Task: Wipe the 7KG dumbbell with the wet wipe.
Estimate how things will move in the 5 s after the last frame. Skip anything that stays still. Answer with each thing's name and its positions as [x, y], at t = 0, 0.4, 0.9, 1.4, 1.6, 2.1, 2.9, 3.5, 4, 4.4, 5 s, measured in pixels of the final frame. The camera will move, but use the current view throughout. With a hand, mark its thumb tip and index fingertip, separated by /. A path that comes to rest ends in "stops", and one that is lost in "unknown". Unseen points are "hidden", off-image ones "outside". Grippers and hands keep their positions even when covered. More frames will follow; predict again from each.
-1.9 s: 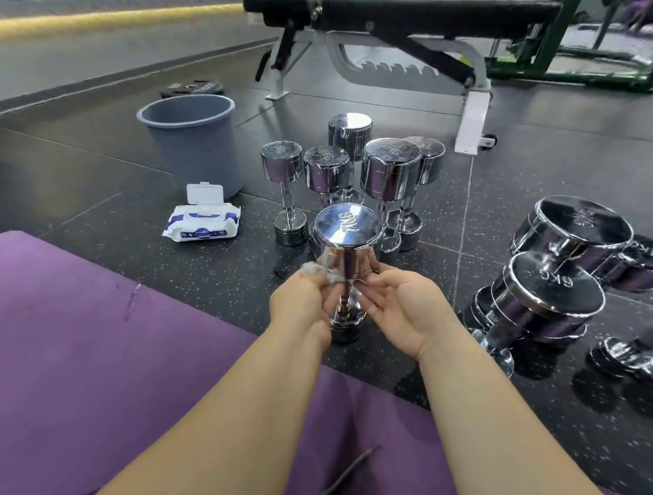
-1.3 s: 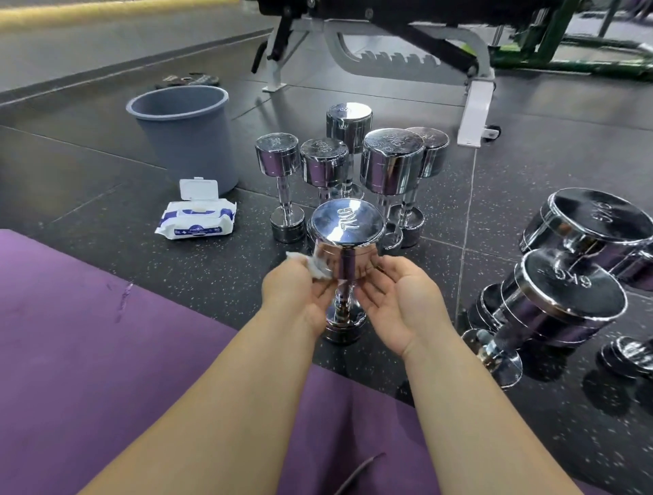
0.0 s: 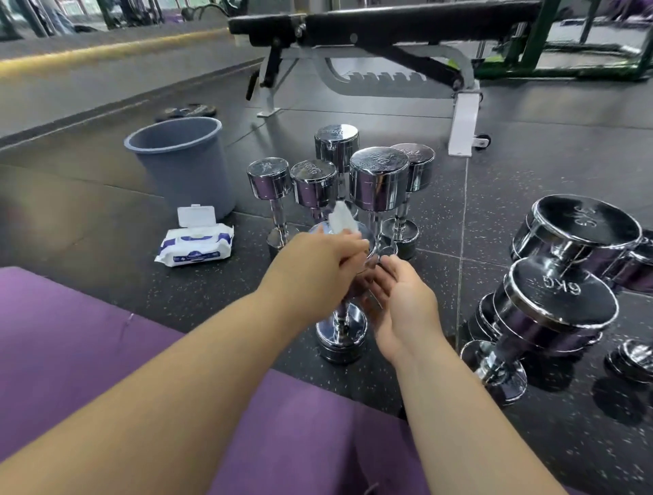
7KG chrome dumbbell: [344, 298] [343, 304] [327, 289] [328, 287] [331, 283] [332, 285] [332, 284] [337, 284] [337, 282] [334, 288] [333, 278]
white wet wipe: [342, 219] [343, 214] [323, 235] [317, 215] [337, 227] [373, 235] [339, 227] [341, 211] [355, 241] [367, 267] [372, 271]
left hand: [359, 248]/[358, 255] [362, 232]/[376, 223] [297, 241]/[311, 214] [295, 253]/[311, 235] [295, 250]/[309, 233] [288, 262]/[305, 246] [314, 201]/[327, 226] [317, 209]/[330, 205] [292, 223]/[310, 226] [276, 267]/[290, 264] [335, 288]/[347, 297]
right hand: [381, 259]/[368, 260] [392, 251]/[382, 227] [333, 245]/[325, 223] [328, 229]/[310, 210] [347, 216]/[327, 221] [370, 250]/[353, 257] [338, 221]/[335, 220] [343, 198]/[341, 221] [369, 260]/[345, 236] [361, 276]/[364, 254] [337, 287]/[345, 284]

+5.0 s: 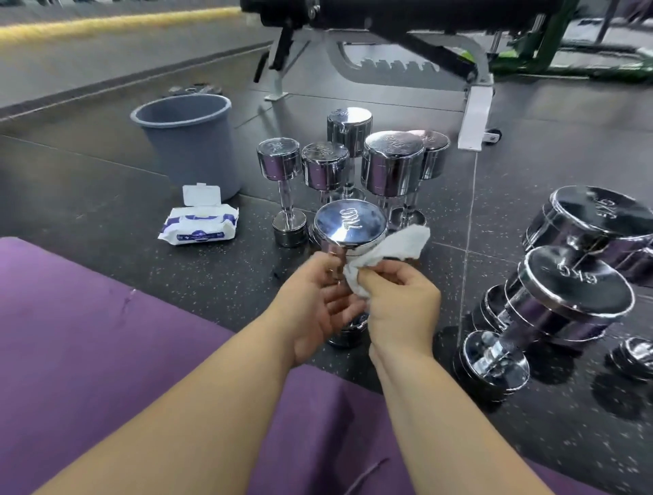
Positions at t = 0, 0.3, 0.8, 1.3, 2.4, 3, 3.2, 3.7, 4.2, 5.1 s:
7KG chrome dumbbell: [348, 255] [347, 276] [347, 276] [353, 272] [356, 269] [359, 265] [359, 263] [351, 265] [363, 261] [483, 196]
white wet wipe: [386, 252] [357, 253] [351, 230] [357, 214] [353, 239] [349, 245] [338, 256] [373, 270] [337, 268] [477, 220]
left hand: [346, 268]/[359, 277] [313, 251]/[312, 243] [334, 217]/[341, 206] [391, 222]/[370, 230] [334, 239]/[355, 233] [357, 197]/[355, 204] [331, 200]/[327, 205] [333, 262]/[340, 256] [339, 226]/[361, 227] [470, 166]/[482, 194]
right hand: [348, 268]/[358, 263] [342, 266]/[346, 264] [371, 226]/[365, 210] [428, 262]/[429, 242] [388, 238]/[391, 222] [396, 243]/[400, 225] [392, 244]/[391, 228] [395, 225]/[363, 259] [381, 219]/[362, 261] [500, 168]/[504, 174]

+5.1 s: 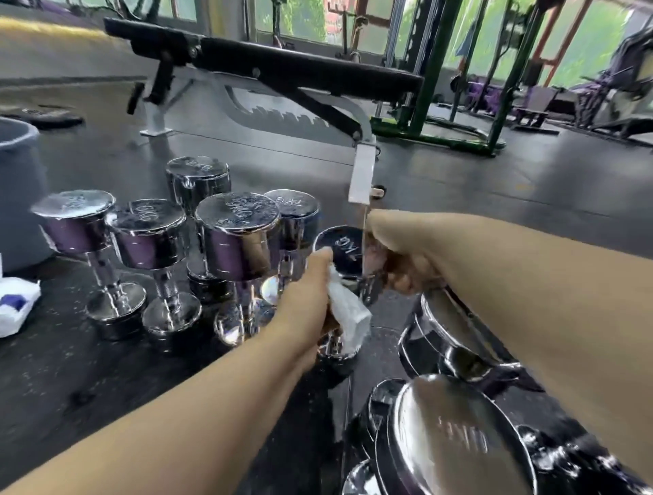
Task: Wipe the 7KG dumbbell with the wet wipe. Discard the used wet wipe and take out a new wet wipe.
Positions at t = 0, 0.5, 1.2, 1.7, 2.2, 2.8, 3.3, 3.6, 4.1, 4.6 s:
9KG chrome dumbbell: [241, 265] [241, 265] [241, 275] [220, 410] [201, 392] [210, 452] outside outside hidden hidden
white wet wipe: [348, 311] [300, 311] [227, 311] outside [191, 476] outside outside outside outside outside
grey plastic trash bin: [18, 194] [18, 194] [18, 194] [18, 194] [18, 194] [18, 194] [18, 194] [18, 194] [18, 194] outside

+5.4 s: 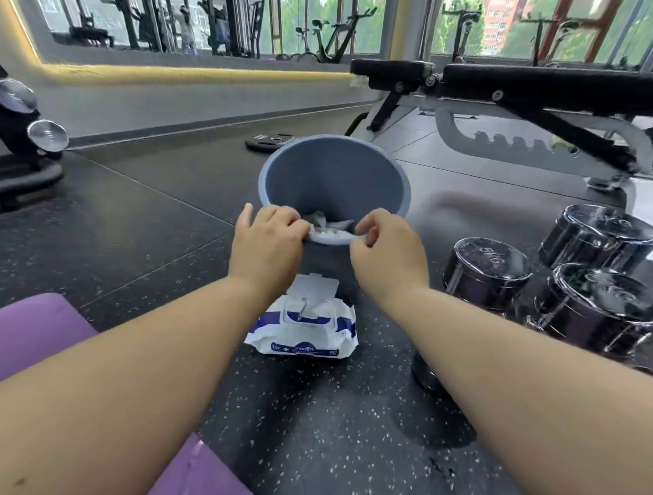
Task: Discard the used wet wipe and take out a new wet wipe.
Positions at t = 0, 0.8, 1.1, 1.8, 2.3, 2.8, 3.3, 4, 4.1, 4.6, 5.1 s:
white wet wipe: hidden hidden hidden hidden hidden [379, 370] [415, 353] [461, 440] [455, 442] [431, 446] [421, 452]
white and purple wet wipe pack: [303, 327] [312, 327] [320, 337] [383, 419] [373, 421] [368, 416] [385, 414] [381, 412] [381, 412] [380, 416] [375, 416]
grey plastic trash bin: [334, 204] [315, 225] stops
left hand: [289, 244]/[299, 233] [297, 310]/[283, 282] [317, 327]/[287, 312] [373, 402]/[378, 407] [379, 382]/[370, 396] [370, 344]/[372, 349] [384, 394]/[376, 350] [391, 405]/[370, 416] [394, 404]/[372, 411] [372, 389]/[366, 384] [389, 397]/[375, 412]
right hand: [364, 241]/[354, 231] [338, 354]/[324, 328] [346, 371]/[334, 349] [413, 411]/[396, 380] [414, 414]/[395, 389] [386, 387]/[385, 372] [439, 335]/[435, 342] [483, 391]/[469, 386] [476, 390]/[463, 389] [449, 391]/[438, 394] [437, 393]/[428, 404]

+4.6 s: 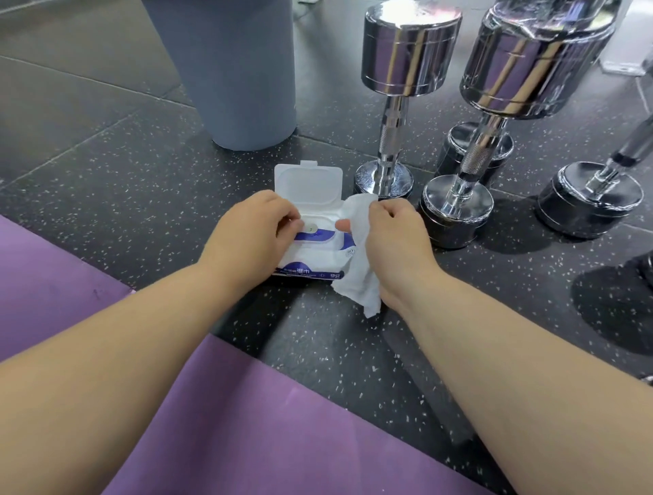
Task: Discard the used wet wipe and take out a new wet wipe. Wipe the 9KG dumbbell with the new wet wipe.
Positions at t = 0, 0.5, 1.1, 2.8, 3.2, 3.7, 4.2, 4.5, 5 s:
white wet wipe: [358, 257] [349, 264] [356, 216] [331, 258] [378, 242] [324, 268] [367, 279] [361, 306] outside
white and purple wet wipe pack: [311, 243] [307, 243] [305, 243] [299, 243] [319, 241] [306, 233] [312, 238] [315, 234] [273, 224]
left hand: [298, 217]/[294, 216] [315, 222]/[305, 240] [311, 188]/[305, 148] [293, 204]/[276, 196] [310, 219]/[290, 209] [290, 197]/[282, 186] [262, 194]/[274, 175] [292, 226]/[297, 241] outside
right hand: [375, 205]/[363, 208] [363, 209]/[353, 220] [369, 177]/[371, 184] [322, 218]/[332, 208] [369, 201]/[351, 202] [304, 212]/[289, 228] [338, 203]/[318, 224] [321, 238]/[327, 259] outside

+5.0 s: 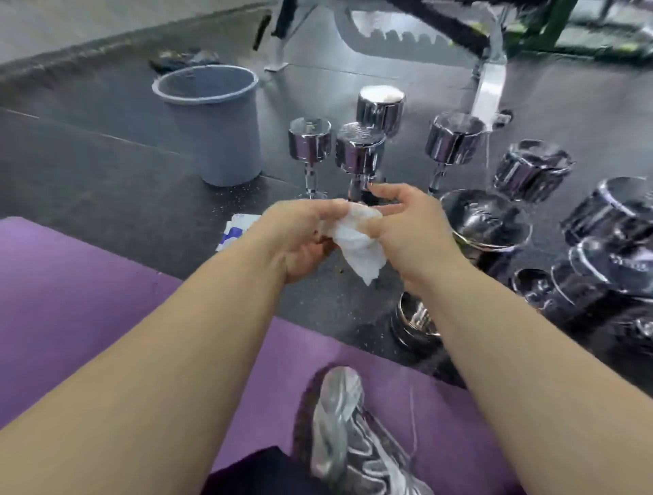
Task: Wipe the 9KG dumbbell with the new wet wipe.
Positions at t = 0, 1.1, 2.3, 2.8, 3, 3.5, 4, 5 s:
9KG chrome dumbbell: [467, 255] [471, 278] [484, 283] [478, 280] [480, 283] [475, 291] [480, 270] [468, 270]
white wet wipe: [358, 240] [461, 200] [507, 232] [502, 212] [492, 194] [464, 190] [467, 208] [461, 194]
left hand: [346, 212]/[359, 216] [425, 195]/[450, 205] [489, 220]/[512, 210] [502, 202]/[467, 165] [548, 248]/[531, 198] [514, 204]/[484, 176] [464, 173]/[462, 184] [445, 161]/[456, 184]
right hand: [359, 227]/[360, 193] [475, 224]/[445, 192] [527, 270]/[510, 221] [470, 287]/[492, 247] [488, 255]/[469, 239] [458, 299]/[478, 244] [454, 295]/[475, 233] [453, 296]/[475, 235]

